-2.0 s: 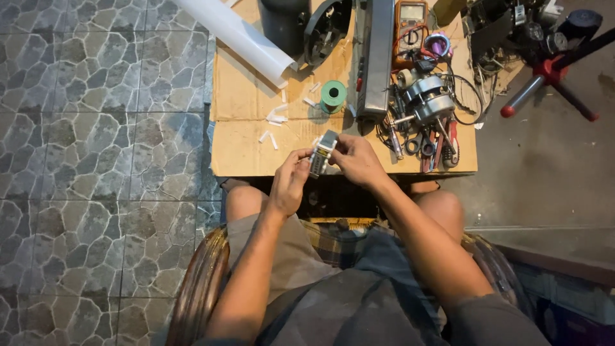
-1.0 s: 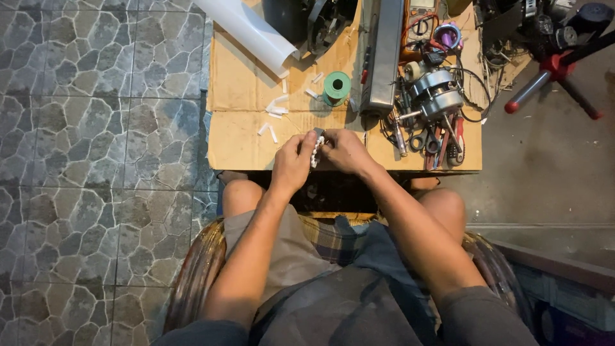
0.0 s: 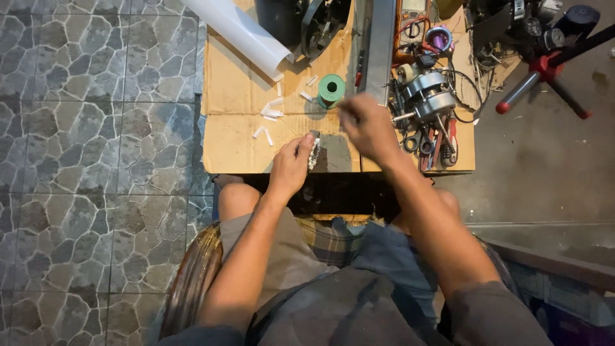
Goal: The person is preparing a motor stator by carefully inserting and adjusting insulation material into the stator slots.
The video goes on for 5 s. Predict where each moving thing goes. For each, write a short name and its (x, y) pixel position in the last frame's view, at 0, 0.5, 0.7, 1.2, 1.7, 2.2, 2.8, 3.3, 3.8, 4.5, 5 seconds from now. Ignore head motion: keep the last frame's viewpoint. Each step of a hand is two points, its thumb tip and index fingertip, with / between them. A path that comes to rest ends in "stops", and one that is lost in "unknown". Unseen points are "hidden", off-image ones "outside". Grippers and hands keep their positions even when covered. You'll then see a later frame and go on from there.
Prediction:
small white insulation strip: (306, 96) (321, 109) (327, 114) (343, 126) (323, 149) hidden hidden hidden hidden hidden hidden
left hand: (313, 134)/(314, 140) (307, 144)/(303, 142) (309, 140)/(307, 151) (313, 130)/(314, 141) stops
right hand: (340, 116)/(338, 110) (302, 103)/(312, 100) (298, 100)/(300, 100) (346, 134)/(341, 120) (325, 156)/(324, 149) (323, 151)/(324, 146) (326, 151)/(325, 147) (325, 151)/(326, 146) (326, 152)/(324, 147) (328, 154)/(323, 150) (327, 148)/(324, 147)

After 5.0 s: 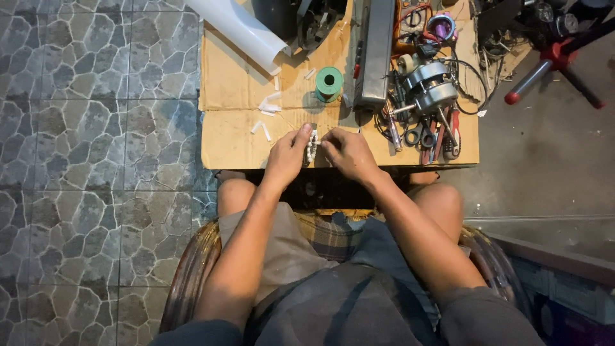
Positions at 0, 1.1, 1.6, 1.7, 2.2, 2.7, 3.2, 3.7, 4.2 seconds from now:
right hand: (325, 143)/(322, 142) (306, 135)/(319, 139) (314, 146)/(315, 133) (322, 146)/(318, 136) (317, 145)/(317, 141) stops

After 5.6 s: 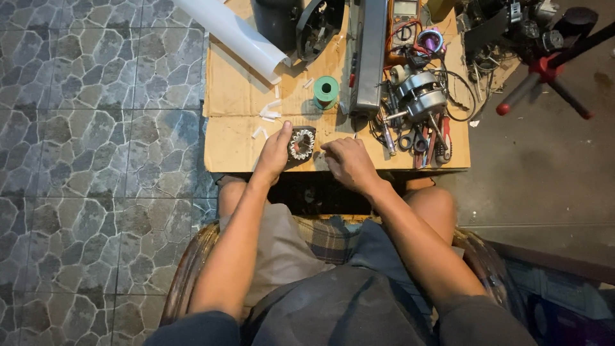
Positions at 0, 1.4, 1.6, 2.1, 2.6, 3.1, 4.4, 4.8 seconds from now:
left hand: (287, 122)/(296, 144) (289, 142)/(290, 131) (287, 145)/(279, 132) (297, 161)/(282, 129) (297, 162)/(280, 130) (296, 161)/(280, 130) (298, 156)/(279, 132) (303, 157)/(278, 132)
right hand: (326, 162)/(325, 152) (323, 169)/(319, 163) (322, 170)/(316, 164) (314, 171)/(308, 162) (314, 169)/(309, 156) (317, 168)/(316, 154) (310, 145)/(314, 145) (322, 145)/(316, 139)

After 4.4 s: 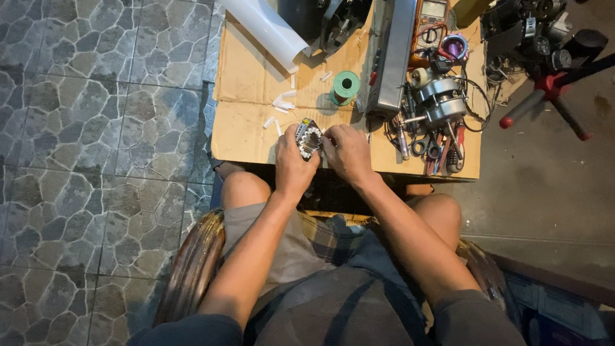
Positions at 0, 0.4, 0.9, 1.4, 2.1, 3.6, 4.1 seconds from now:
right hand: (324, 140)/(328, 140) (336, 141)/(331, 134) (335, 151)/(331, 146) (330, 150)/(326, 145) (330, 151)/(326, 141) (324, 146)/(326, 142) (323, 145)/(328, 143)

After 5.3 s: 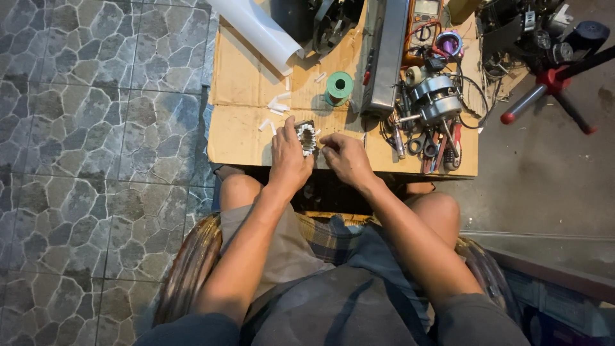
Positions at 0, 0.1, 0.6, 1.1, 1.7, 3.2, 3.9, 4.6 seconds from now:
metal motor stator with white slot liners: (306, 138) (305, 138) (305, 138) (306, 138) (307, 138) (314, 131) (314, 131) (323, 142)
left hand: (311, 156)/(292, 117) (310, 156)/(292, 117) (309, 156)/(293, 116) (309, 156)/(293, 117) (310, 156)/(294, 117) (315, 154)/(307, 121) (306, 136)/(309, 136) (309, 142)/(309, 144)
right hand: (326, 149)/(322, 141) (324, 148)/(320, 142) (319, 151)/(314, 147) (320, 151)/(310, 137) (321, 149)/(322, 143) (324, 140)/(332, 128) (322, 138)/(327, 123) (331, 164)/(330, 124)

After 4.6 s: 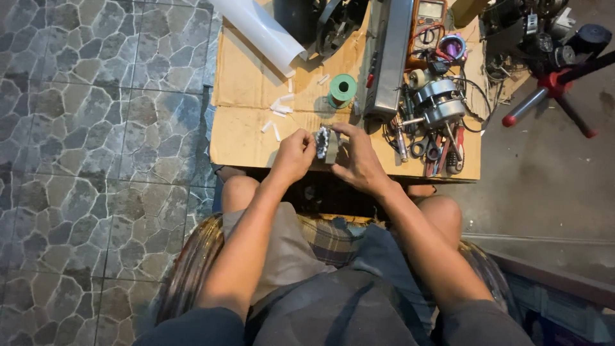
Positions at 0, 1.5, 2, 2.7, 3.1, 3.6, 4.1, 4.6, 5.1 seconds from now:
metal motor stator with white slot liners: (327, 145) (322, 148) (318, 147) (320, 146) (319, 147) (313, 151) (321, 139) (317, 145) (320, 146)
small white insulation strip: (266, 127) (266, 127) (266, 127) (266, 127) (266, 127) (266, 127) (294, 117) (333, 103) (328, 156)
left hand: (312, 144)/(312, 146) (324, 133)/(317, 146) (311, 128)/(314, 140) (311, 129)/(317, 145) (307, 129)/(314, 143) (319, 147)/(313, 147) (319, 161)/(312, 159) (311, 135)/(313, 149) (314, 130)/(314, 148)
right hand: (334, 167)/(334, 127) (331, 165)/(336, 132) (326, 159)/(328, 160) (324, 158)/(325, 165) (326, 157)/(327, 161) (298, 119)/(297, 111) (266, 130)/(266, 126) (332, 106)/(334, 104) (331, 158)/(328, 155)

